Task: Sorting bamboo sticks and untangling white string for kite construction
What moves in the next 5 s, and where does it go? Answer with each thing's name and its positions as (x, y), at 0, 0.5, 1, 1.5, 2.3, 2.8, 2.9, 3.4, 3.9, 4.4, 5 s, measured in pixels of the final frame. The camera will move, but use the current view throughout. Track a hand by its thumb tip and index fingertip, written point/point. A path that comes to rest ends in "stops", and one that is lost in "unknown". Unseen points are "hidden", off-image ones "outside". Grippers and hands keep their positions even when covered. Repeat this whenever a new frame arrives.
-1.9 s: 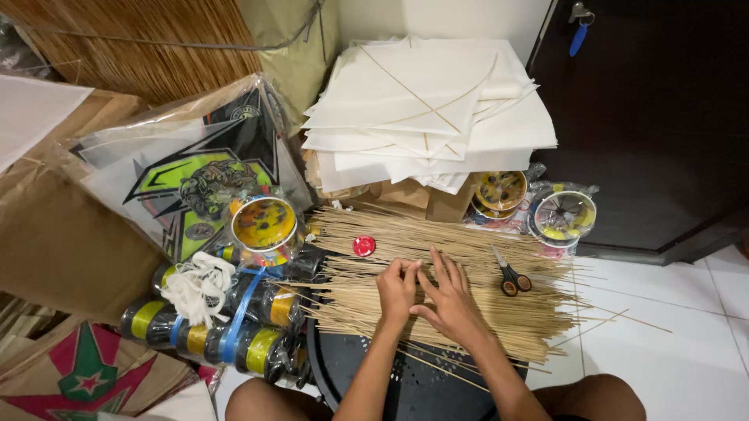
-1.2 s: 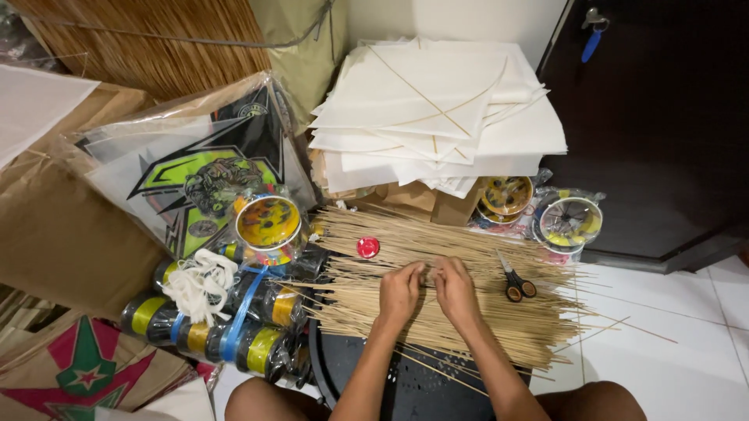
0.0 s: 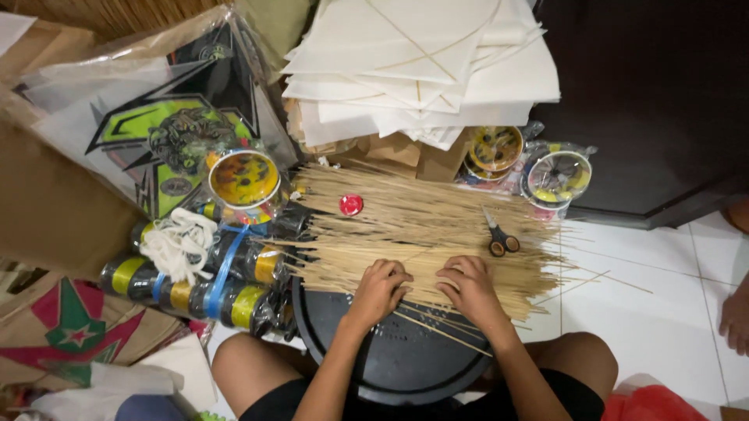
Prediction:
left hand: (407, 291)/(410, 284) (407, 289)/(408, 287) (404, 287)/(407, 286) (394, 279)/(393, 262) (398, 283)/(393, 259) (402, 282)/(398, 266) (403, 282)/(399, 265) (402, 280)/(401, 268) (407, 292)/(409, 270) (407, 285)/(401, 264) (401, 281)/(394, 260)
right hand: (437, 285)/(438, 278) (434, 288)/(434, 284) (429, 290)/(433, 283) (428, 287)/(432, 280) (431, 264)/(431, 255) (431, 266)/(434, 267) (431, 266)/(434, 269) (432, 269)/(428, 265) (436, 262)/(435, 260) (451, 258)/(441, 265) (454, 260)/(453, 258)

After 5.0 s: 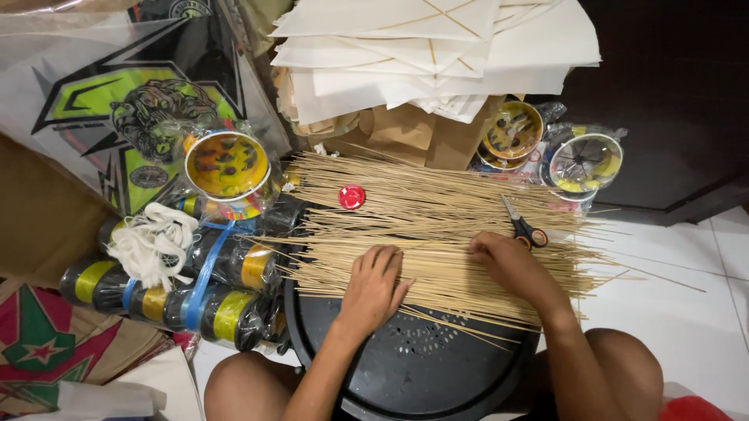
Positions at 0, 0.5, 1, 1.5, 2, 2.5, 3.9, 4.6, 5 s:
left hand: (412, 283)/(402, 257) (399, 272)/(391, 252) (401, 270)/(399, 260) (405, 265)/(401, 260) (406, 261)/(407, 252) (374, 244)/(374, 240) (419, 296)/(420, 285) (423, 295)/(422, 291) (430, 301)/(425, 301)
right hand: (474, 257)/(473, 254) (502, 255)/(495, 250) (505, 263)/(500, 257) (530, 264)/(525, 255) (545, 262)/(542, 263) (504, 261)/(499, 254) (471, 250)/(464, 248) (473, 265)/(470, 262) (473, 267)/(471, 263)

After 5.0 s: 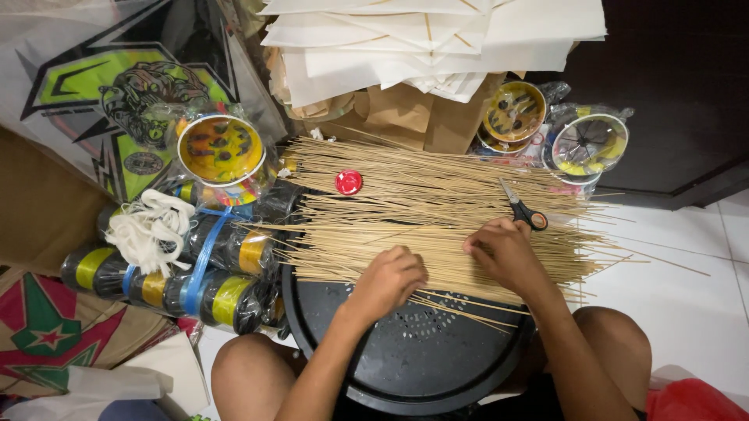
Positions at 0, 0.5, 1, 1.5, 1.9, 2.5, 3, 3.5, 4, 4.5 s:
left hand: (426, 285)/(421, 285) (430, 282)/(429, 280) (432, 283)/(431, 284) (432, 283)/(436, 270) (431, 285)/(433, 265) (432, 285)/(432, 270) (431, 289)/(432, 267) (429, 288)/(431, 264) (431, 276)/(432, 271) (415, 260)/(425, 260)
right hand: (471, 251)/(469, 247) (472, 254)/(469, 251) (474, 252)/(473, 249) (475, 247)/(477, 245) (476, 242)/(473, 244) (473, 247)/(472, 249) (466, 251)/(467, 250) (458, 274)/(460, 273) (459, 273)/(464, 273) (462, 268)/(461, 263)

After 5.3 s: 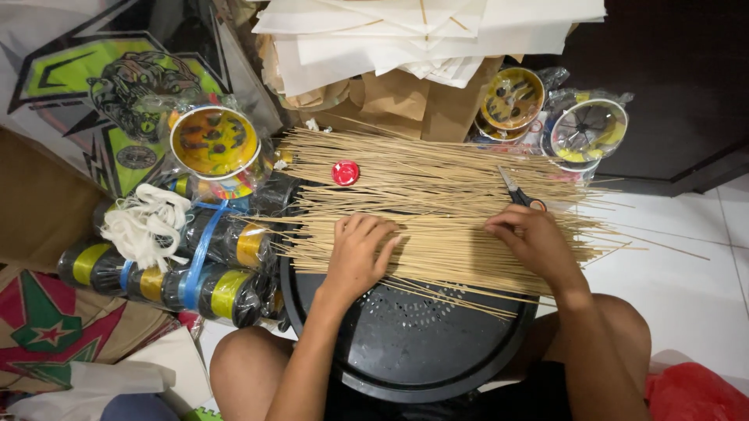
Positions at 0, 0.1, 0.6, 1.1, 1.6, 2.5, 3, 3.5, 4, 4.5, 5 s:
single thin bamboo stick: (433, 228) (431, 231) (430, 232) (411, 225) (391, 214) (406, 216) (412, 222) hidden hidden hidden hidden
left hand: (397, 242)/(399, 232) (406, 243)/(405, 241) (438, 219)/(446, 217) (394, 215)/(394, 209) (341, 210)/(348, 202) (331, 210)/(339, 205) (372, 219)/(380, 214) (416, 237)/(420, 222) (399, 240)/(409, 238) (367, 240)/(375, 236) (389, 242)/(393, 242)
right hand: (488, 231)/(482, 225) (478, 234)/(474, 229) (462, 217)/(451, 209) (432, 258)/(425, 261) (494, 231)/(487, 226) (519, 214)/(511, 208) (454, 230)/(453, 225) (452, 229)/(447, 227) (442, 234)/(441, 233) (485, 228)/(482, 223) (441, 242)/(434, 236)

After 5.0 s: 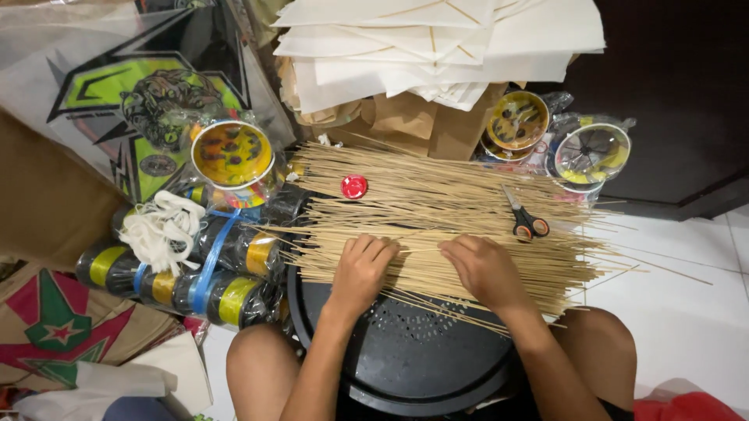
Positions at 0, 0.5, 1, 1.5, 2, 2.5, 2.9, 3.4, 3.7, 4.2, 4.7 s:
left hand: (394, 253)/(397, 253) (408, 260)/(401, 264) (414, 262)/(404, 268) (417, 260)/(403, 264) (413, 259)/(403, 264) (415, 258)/(410, 260) (416, 259)/(408, 267) (418, 259)/(406, 267) (417, 260)/(406, 268) (413, 250)/(406, 252) (401, 232)/(394, 237)
right hand: (444, 255)/(437, 249) (432, 259)/(428, 260) (427, 261)/(425, 261) (429, 262)/(425, 259) (430, 259)/(427, 256) (433, 260)/(428, 256) (430, 261)/(429, 259) (430, 261)/(427, 258) (428, 260)/(427, 256) (426, 249)/(423, 248) (413, 229)/(412, 227)

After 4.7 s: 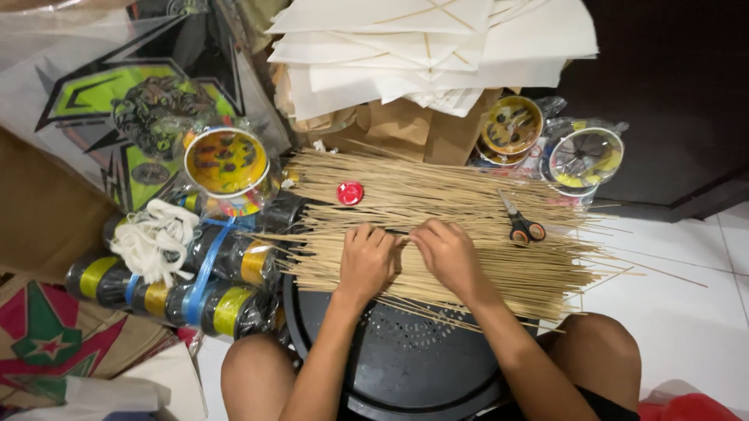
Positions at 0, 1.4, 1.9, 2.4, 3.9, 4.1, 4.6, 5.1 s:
left hand: (399, 242)/(392, 246) (369, 230)/(366, 217) (381, 235)/(383, 226) (346, 214)/(346, 216) (313, 224)/(314, 231) (344, 237)/(344, 237) (359, 251)/(364, 249) (353, 251)/(361, 248)
right hand: (411, 239)/(411, 236) (454, 224)/(451, 225) (445, 232)/(439, 230) (445, 234)/(436, 233) (511, 251)/(505, 246) (506, 263)/(503, 256) (459, 254)/(456, 251) (457, 248)/(453, 247)

